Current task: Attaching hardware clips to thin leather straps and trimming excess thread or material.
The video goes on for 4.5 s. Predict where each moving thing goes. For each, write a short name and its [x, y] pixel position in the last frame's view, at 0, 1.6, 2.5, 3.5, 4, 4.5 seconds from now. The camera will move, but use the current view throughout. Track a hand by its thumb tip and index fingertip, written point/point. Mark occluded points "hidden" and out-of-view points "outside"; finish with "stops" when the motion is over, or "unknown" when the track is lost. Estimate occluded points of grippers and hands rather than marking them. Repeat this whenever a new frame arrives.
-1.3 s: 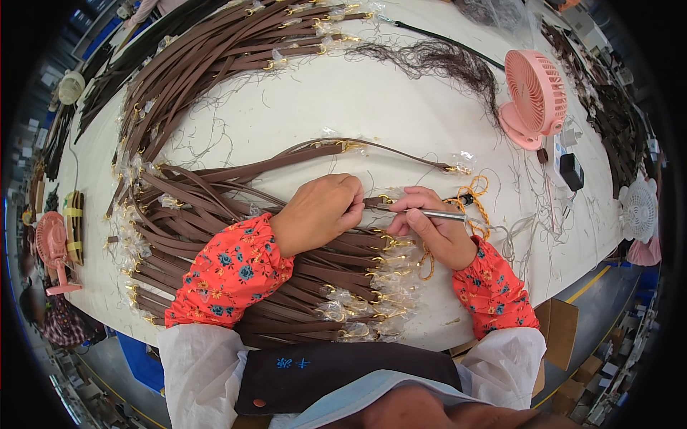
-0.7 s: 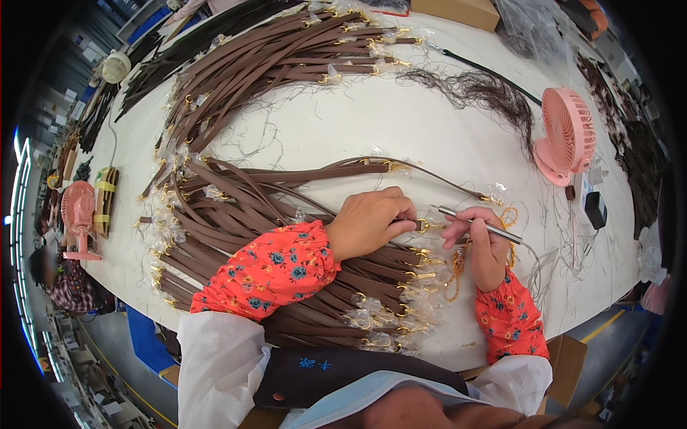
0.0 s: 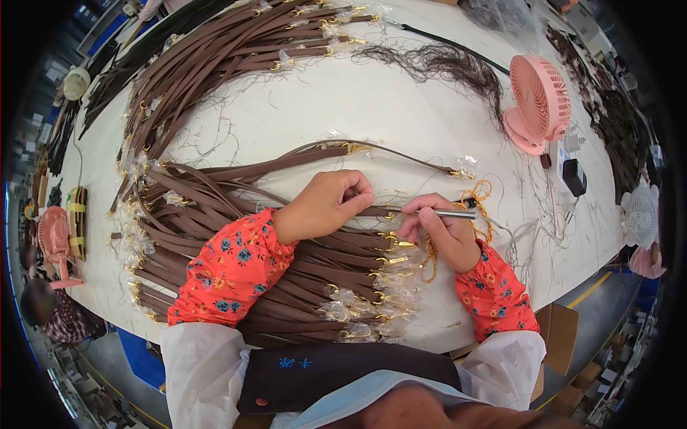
left hand: [370, 200]/[364, 200] [360, 210]/[357, 206] [361, 213]/[355, 203] [369, 205]/[367, 202] stops
right hand: [425, 212]/[404, 209] [420, 214]/[413, 208] [423, 213]/[413, 208] [433, 201]/[419, 195] [418, 215]/[402, 212] [417, 216]/[401, 213]

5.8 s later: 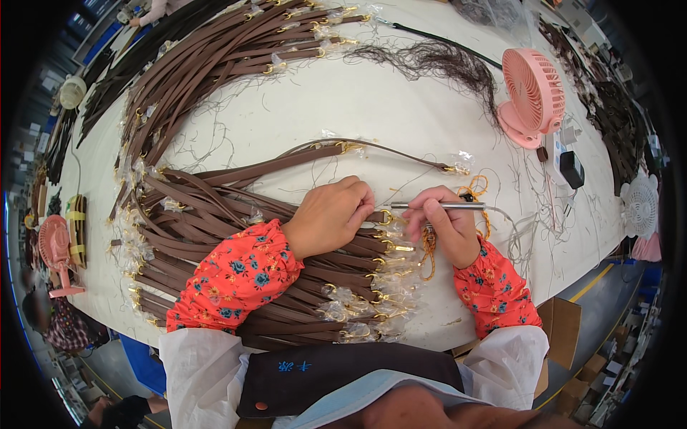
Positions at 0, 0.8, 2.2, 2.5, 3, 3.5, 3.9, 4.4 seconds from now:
silver corded thread-burning pen: [437, 205] [430, 213] [432, 210] [430, 202] [430, 204] [418, 213] [432, 215] [424, 219]
brown leather strap with gold clips: [328, 150] [328, 150] [368, 196] [366, 210] stops
left hand: [368, 207]/[365, 202] [366, 203]/[360, 198] [348, 198]/[348, 196] [356, 216]/[354, 197] [357, 227]/[368, 221] [357, 198]/[350, 197] stops
right hand: [428, 203]/[412, 205] [414, 214]/[398, 213] [411, 218]/[406, 212] [414, 208]/[409, 190] [414, 213]/[406, 189] [405, 219]/[395, 207] [414, 216]/[397, 211] [406, 223]/[389, 218]

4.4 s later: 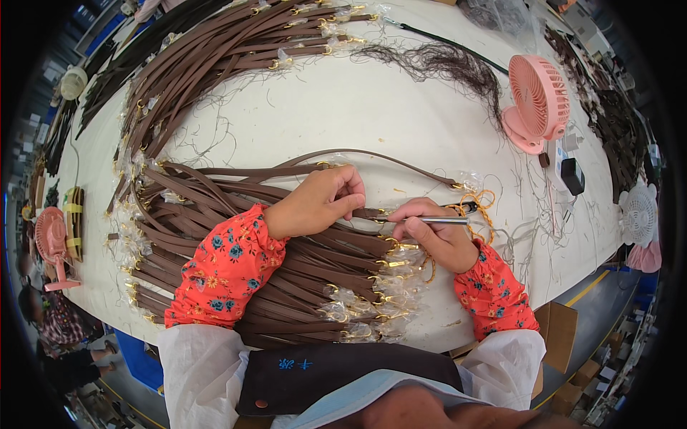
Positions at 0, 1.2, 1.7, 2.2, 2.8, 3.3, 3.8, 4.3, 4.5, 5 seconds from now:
silver corded thread-burning pen: [427, 220] [426, 220] [433, 212] [443, 210] [431, 218] [427, 219] [427, 220] [432, 215] [425, 209] [419, 206]
left hand: [363, 201]/[355, 200] [363, 202]/[355, 201] [359, 218]/[357, 203] [366, 215]/[367, 207] [366, 200]/[362, 197] [367, 198]/[359, 196] [366, 198]/[359, 197] [353, 212]/[351, 202] [360, 205]/[358, 201] [367, 207]/[361, 197]
right hand: [409, 224]/[392, 219] [407, 223]/[392, 218] [420, 215]/[402, 211] [431, 208]/[413, 202] [416, 219]/[397, 215] [410, 221]/[393, 215] [410, 221]/[391, 215] [419, 216]/[404, 212] [408, 218]/[406, 205] [400, 225]/[401, 205]

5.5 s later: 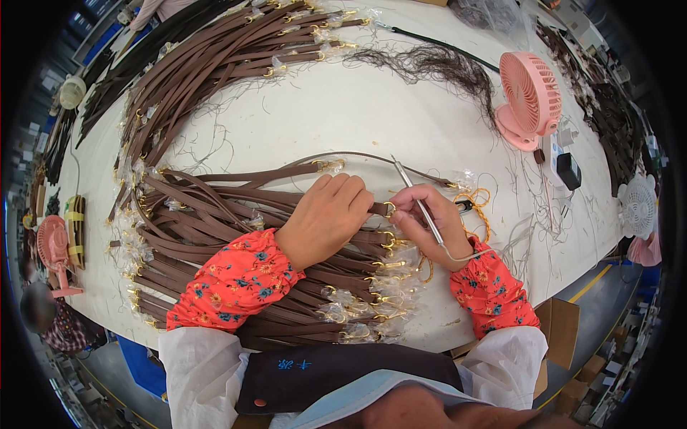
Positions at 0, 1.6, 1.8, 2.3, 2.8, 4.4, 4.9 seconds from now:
silver corded thread-burning pen: [419, 202] [425, 207] [425, 207] [428, 205] [428, 206] [427, 210] [430, 212]
left hand: [364, 216]/[362, 206] [363, 216]/[355, 212] [362, 215]/[353, 212] [357, 222]/[353, 206] [354, 217]/[350, 211] [360, 208]/[355, 199] [332, 162]/[327, 156]
right hand: [398, 218]/[399, 202] [415, 207]/[401, 208] [415, 207]/[401, 208] [420, 205]/[404, 204] [420, 205]/[404, 205] [412, 211]/[397, 213] [414, 212]/[400, 213]

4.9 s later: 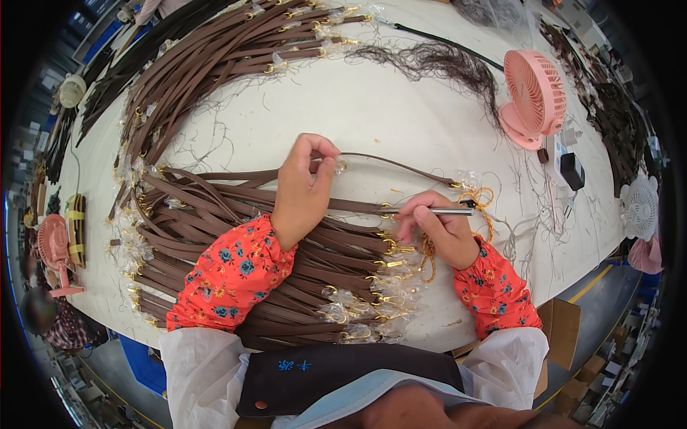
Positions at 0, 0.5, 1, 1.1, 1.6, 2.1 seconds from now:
silver corded thread-burning pen: [434, 211] [442, 202] [450, 210] [449, 212] [458, 208] [480, 201]
brown leather strap with gold clips: [369, 208] [368, 197] [369, 199] [367, 198] [368, 200] [364, 194]
black thread snips with orange cord: [465, 204] [465, 204] [431, 215] [429, 216] [439, 214] [436, 219]
left hand: [334, 160]/[330, 153] [357, 208]/[354, 199] [362, 206]/[361, 184] [360, 206]/[361, 185] [364, 207]/[365, 185] [361, 200]/[355, 179]
right hand: [417, 211]/[403, 212] [423, 211]/[423, 206] [448, 223]/[445, 215] [447, 225]/[443, 216] [450, 213]/[450, 208] [458, 213]/[462, 208]

